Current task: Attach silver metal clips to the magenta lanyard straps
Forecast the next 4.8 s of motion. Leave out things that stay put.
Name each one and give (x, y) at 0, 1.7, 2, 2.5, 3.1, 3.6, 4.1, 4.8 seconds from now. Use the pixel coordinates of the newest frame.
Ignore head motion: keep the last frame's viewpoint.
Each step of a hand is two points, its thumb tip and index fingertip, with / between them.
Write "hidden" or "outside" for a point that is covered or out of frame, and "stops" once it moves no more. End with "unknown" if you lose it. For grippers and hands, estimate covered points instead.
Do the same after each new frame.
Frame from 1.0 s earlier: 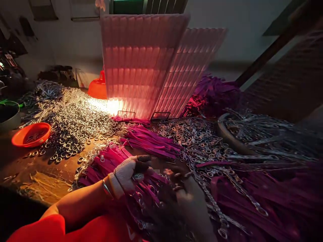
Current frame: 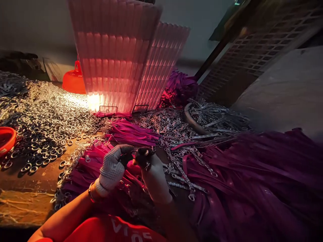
small dark scissors: (144, 158) (161, 170) (158, 161) (142, 164) (145, 163) (138, 169) (145, 181) hidden
magenta lanyard strap: hidden (141, 130) (144, 143) (131, 148) (130, 153) (127, 159) (122, 157) (123, 162)
silver metal clip: (134, 155) (155, 161) (150, 153) (139, 158) (140, 158) (136, 167) (153, 168) hidden
left hand: (132, 154)/(133, 149) (156, 136)/(154, 136) (146, 136)/(144, 140) (141, 156)/(132, 161) (142, 166)/(139, 169) (132, 171)/(133, 177) unknown
right hand: (137, 155)/(137, 152) (162, 171)/(155, 169) (160, 162)/(153, 160) (147, 170)/(143, 168) (148, 170)/(146, 167) (142, 177)/(141, 174) (147, 185)/(149, 183) (181, 171)/(180, 171)

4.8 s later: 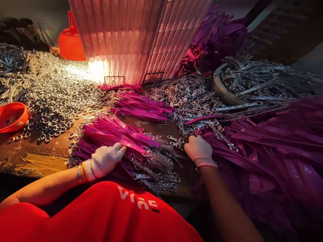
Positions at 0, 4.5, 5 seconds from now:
left hand: (116, 154)/(125, 149) (162, 114)/(162, 113) (166, 116)/(163, 112)
right hand: (190, 144)/(189, 143) (160, 135)/(153, 131) (161, 135)/(153, 130)

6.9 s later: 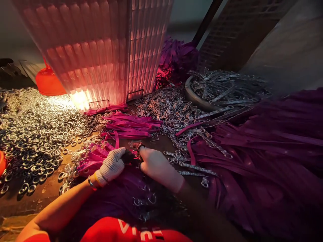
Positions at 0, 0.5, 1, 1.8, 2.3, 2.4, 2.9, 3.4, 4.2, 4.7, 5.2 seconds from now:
small dark scissors: (138, 153) (133, 157) (186, 159) (140, 169) (149, 171) (153, 172) (165, 159) (146, 152) (145, 160) (141, 163) (188, 175)
magenta lanyard strap: (117, 140) (116, 138) (125, 153) hidden hidden hidden hidden hidden hidden hidden hidden
magenta lanyard strap: hidden hidden hidden hidden hidden hidden (135, 129) (132, 140) (123, 140) (124, 143) (130, 158)
silver metal clip: (133, 153) (128, 154) (152, 157) hidden hidden hidden hidden hidden hidden hidden hidden
silver metal clip: hidden hidden hidden (132, 159) (140, 164) (145, 163) (157, 152) (140, 148) (139, 155) (137, 161) (162, 164)
left hand: (127, 155)/(129, 158) (122, 156)/(125, 159) (111, 138)/(115, 144) (127, 162)/(131, 154) (135, 171)/(137, 167) (138, 162)/(141, 159) (151, 135)/(148, 133) (132, 152)/(134, 156) (130, 163)/(134, 166) (128, 168)/(133, 170) unknown
right hand: (143, 160)/(138, 156) (138, 162)/(138, 160) (190, 166)/(183, 163) (140, 165)/(131, 163) (138, 174)/(145, 173) (145, 169)/(146, 167) (162, 157)/(157, 153) (149, 155)/(144, 156) (151, 166)/(141, 158) (147, 169)/(145, 167) (192, 179)/(178, 170)

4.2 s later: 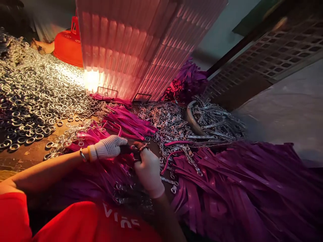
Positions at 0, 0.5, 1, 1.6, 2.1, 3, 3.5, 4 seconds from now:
small dark scissors: (137, 153) (131, 155) (164, 177) (176, 169) (144, 163) (139, 159) (161, 154) (169, 160)
magenta lanyard strap: (119, 131) (119, 134) (120, 149) hidden hidden hidden hidden hidden
silver metal clip: (131, 148) (128, 152) (146, 162) hidden hidden hidden hidden hidden
silver metal clip: hidden hidden hidden (161, 163) (133, 158) (132, 156) (151, 152) (163, 152)
right hand: (141, 159)/(134, 150) (135, 161)/(134, 159) (167, 180)/(158, 170) (171, 167)/(166, 159) (139, 164)/(135, 148) (142, 164)/(136, 160) (159, 154)/(154, 158) (167, 157)/(160, 154)

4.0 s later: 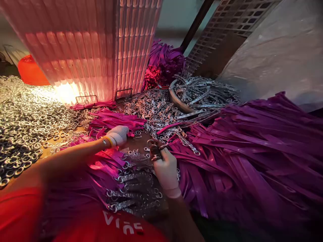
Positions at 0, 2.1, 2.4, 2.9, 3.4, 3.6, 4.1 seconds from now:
small dark scissors: (156, 152) (161, 169) (169, 171) (159, 181) (141, 166) (141, 171) (133, 169)
silver metal clip: (149, 146) (142, 158) hidden hidden hidden hidden hidden
silver metal clip: hidden hidden hidden (141, 163) (132, 158) (126, 161) (122, 160)
left hand: (128, 138)/(128, 138) (65, 139)/(74, 135) (96, 159)/(100, 150) (104, 170)/(110, 160) (114, 174)/(117, 170) (108, 167)/(112, 168) (113, 157)/(116, 159)
right hand: (153, 150)/(147, 149) (163, 174)/(157, 169) (173, 177)/(169, 175) (148, 182)/(145, 169) (134, 165)/(127, 156) (134, 173)/(131, 164) (128, 167)/(124, 159)

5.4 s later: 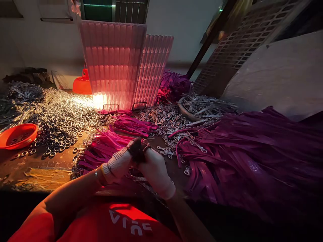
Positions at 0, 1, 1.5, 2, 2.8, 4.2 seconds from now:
small dark scissors: (143, 149) (171, 143) (152, 137) (142, 138) (139, 143) (142, 133)
magenta lanyard strap: hidden (135, 123) (141, 124) (123, 127) (126, 129) hidden
silver metal clip: (138, 145) (168, 137) (148, 132) (138, 133) (136, 139) hidden
right hand: (142, 158)/(136, 153) (168, 140)/(163, 141) (154, 138)/(149, 137) (146, 140)/(142, 140) (147, 146)/(144, 145) (136, 135)/(133, 128)

